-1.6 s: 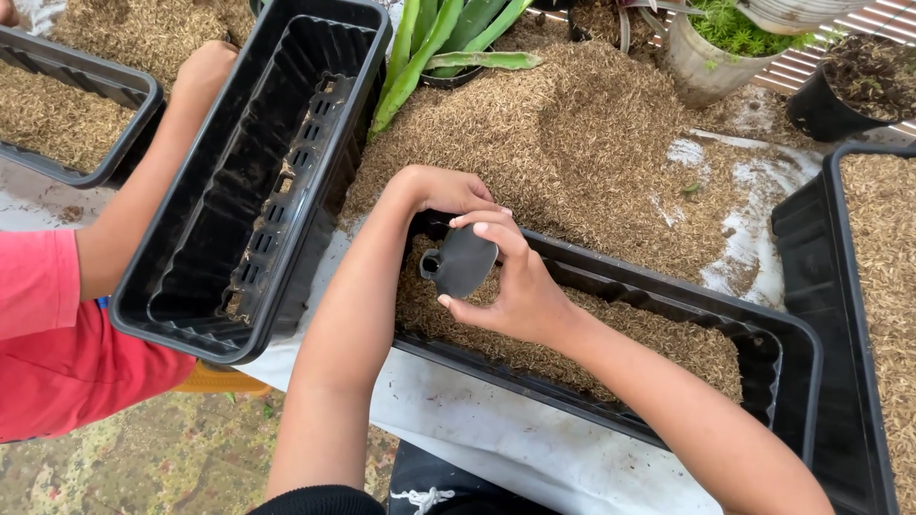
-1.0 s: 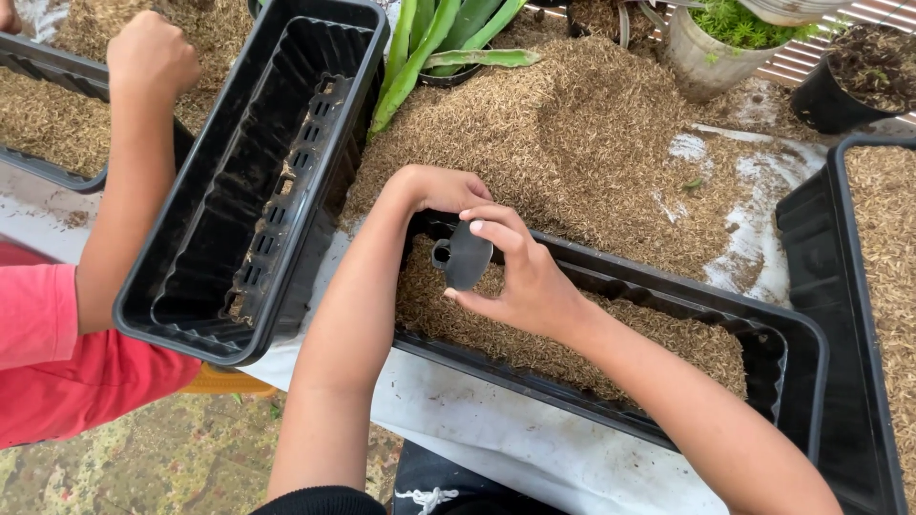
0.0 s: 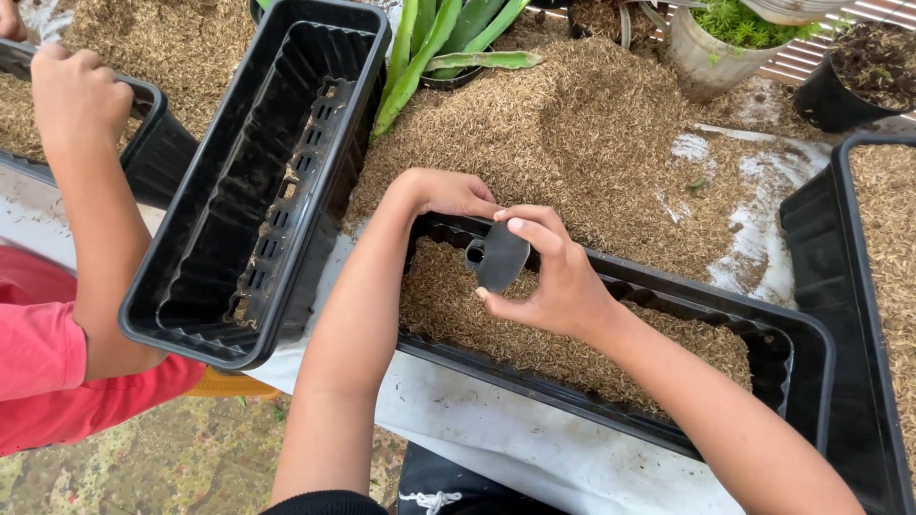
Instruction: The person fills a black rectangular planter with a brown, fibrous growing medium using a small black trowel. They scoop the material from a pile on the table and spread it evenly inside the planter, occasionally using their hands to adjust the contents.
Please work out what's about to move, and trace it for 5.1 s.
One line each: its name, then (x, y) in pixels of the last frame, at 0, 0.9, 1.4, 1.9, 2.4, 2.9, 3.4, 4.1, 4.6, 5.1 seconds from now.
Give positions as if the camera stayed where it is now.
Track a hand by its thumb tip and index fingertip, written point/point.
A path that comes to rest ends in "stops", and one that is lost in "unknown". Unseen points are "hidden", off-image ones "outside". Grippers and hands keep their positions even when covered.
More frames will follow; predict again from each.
small black trowel: (498, 257) (475, 273) (468, 283) (469, 283) (479, 272) (489, 254) (489, 267) (511, 311) (521, 303) (537, 281)
right hand: (480, 284)/(507, 222) (458, 307)/(485, 237) (457, 318)/(477, 236) (465, 324)/(476, 234) (466, 306)/(483, 225) (481, 285)/(496, 212) (482, 298)/(497, 224) (498, 348)/(517, 270) (506, 340)/(526, 267) (521, 310)/(552, 240)

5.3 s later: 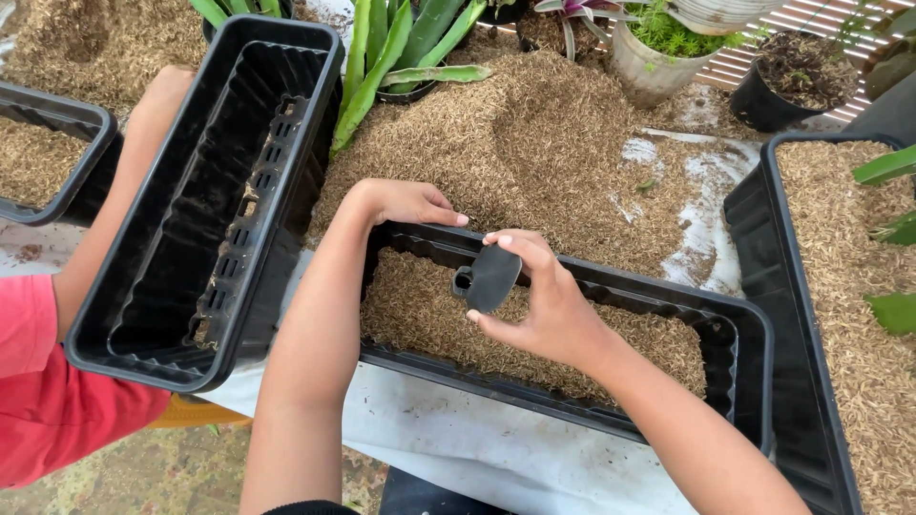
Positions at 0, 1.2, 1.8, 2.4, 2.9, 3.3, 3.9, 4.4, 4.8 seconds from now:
small black trowel: (490, 279) (495, 271) (524, 279) (544, 275) (553, 271) (564, 273) (573, 271) (547, 273) (537, 278)
right hand: (478, 309)/(500, 241) (487, 303)/(506, 234) (511, 310)/(532, 249) (532, 305)/(554, 232) (545, 306)/(563, 226) (558, 310)/(568, 227) (568, 308)/(577, 223) (538, 310)/(564, 228) (527, 314)/(553, 236)

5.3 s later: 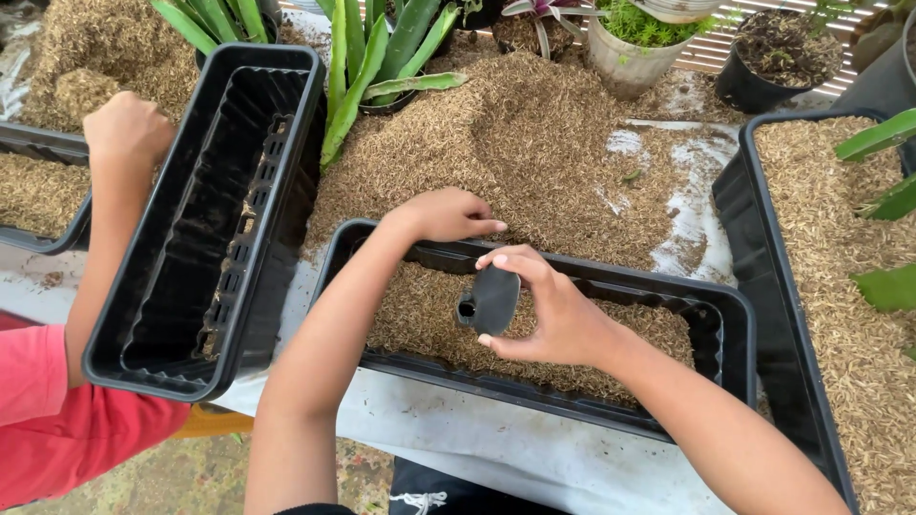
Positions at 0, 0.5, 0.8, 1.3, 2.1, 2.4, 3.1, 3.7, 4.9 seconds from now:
small black trowel: (491, 300) (479, 323) (482, 320) (498, 314) (497, 295) (500, 287) (517, 279) (495, 309) (495, 287)
left hand: (504, 235)/(487, 239) (553, 247)/(520, 264) (553, 246)/(515, 258) (549, 244)/(517, 258) (546, 249)/(522, 257) (542, 256)/(528, 256) (532, 224)/(527, 244) stops
right hand: (486, 336)/(492, 259) (469, 363)/(478, 290) (472, 359)/(477, 282) (486, 354)/(493, 270) (484, 331)/(498, 259) (485, 322)/(503, 254) (504, 311)/(522, 240) (494, 346)/(491, 267) (484, 322)/(502, 254)

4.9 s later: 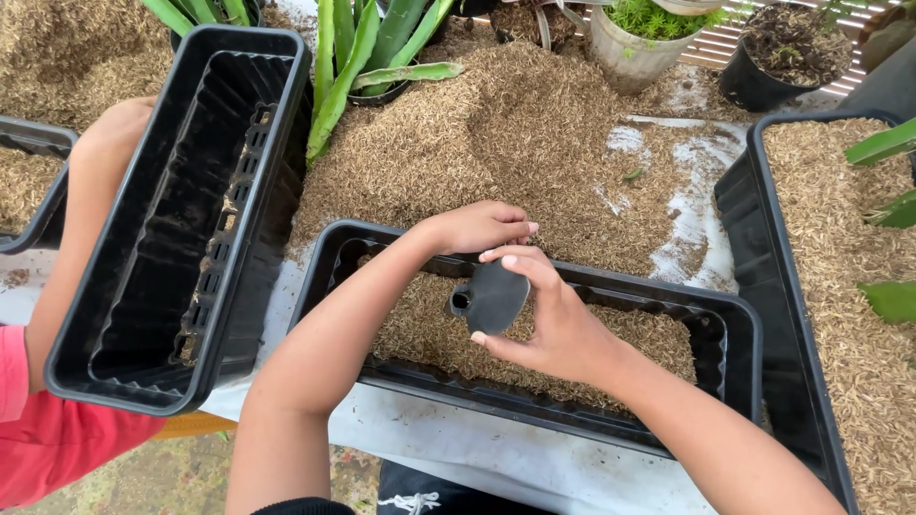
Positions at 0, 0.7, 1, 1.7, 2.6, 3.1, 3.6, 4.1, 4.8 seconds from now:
small black trowel: (492, 296) (541, 284) (540, 284) (511, 331) (530, 322) (547, 287) (553, 288) (572, 293) (646, 310)
right hand: (480, 333)/(500, 262) (529, 318)/(555, 244) (532, 317)/(554, 239) (500, 368)/(512, 284) (518, 359)/(528, 275) (529, 318)/(555, 244) (540, 319)/(558, 243) (571, 325)/(581, 247) (614, 330)/(687, 271)

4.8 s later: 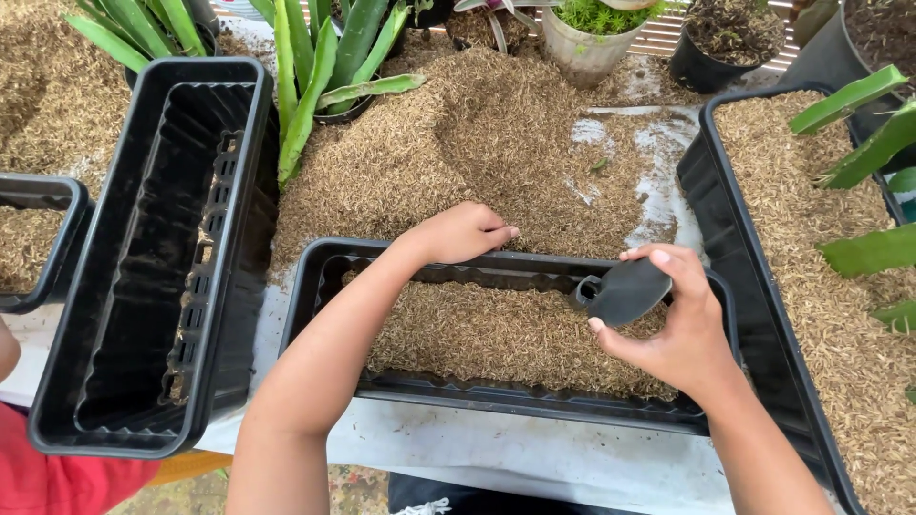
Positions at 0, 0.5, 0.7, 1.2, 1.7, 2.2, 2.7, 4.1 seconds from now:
small black trowel: (624, 292) (658, 300) (668, 303) (698, 303) (743, 311) (743, 347) (746, 401) (764, 396)
left hand: (506, 235)/(489, 255) (516, 232)/(473, 240) stops
right hand: (598, 315)/(657, 251) (625, 323)/(697, 262) (636, 325)/(709, 266) (666, 324)/(747, 268) (702, 328)/(810, 273) (694, 358)/(798, 325) (697, 404)/(826, 389) (716, 393)/(871, 397)

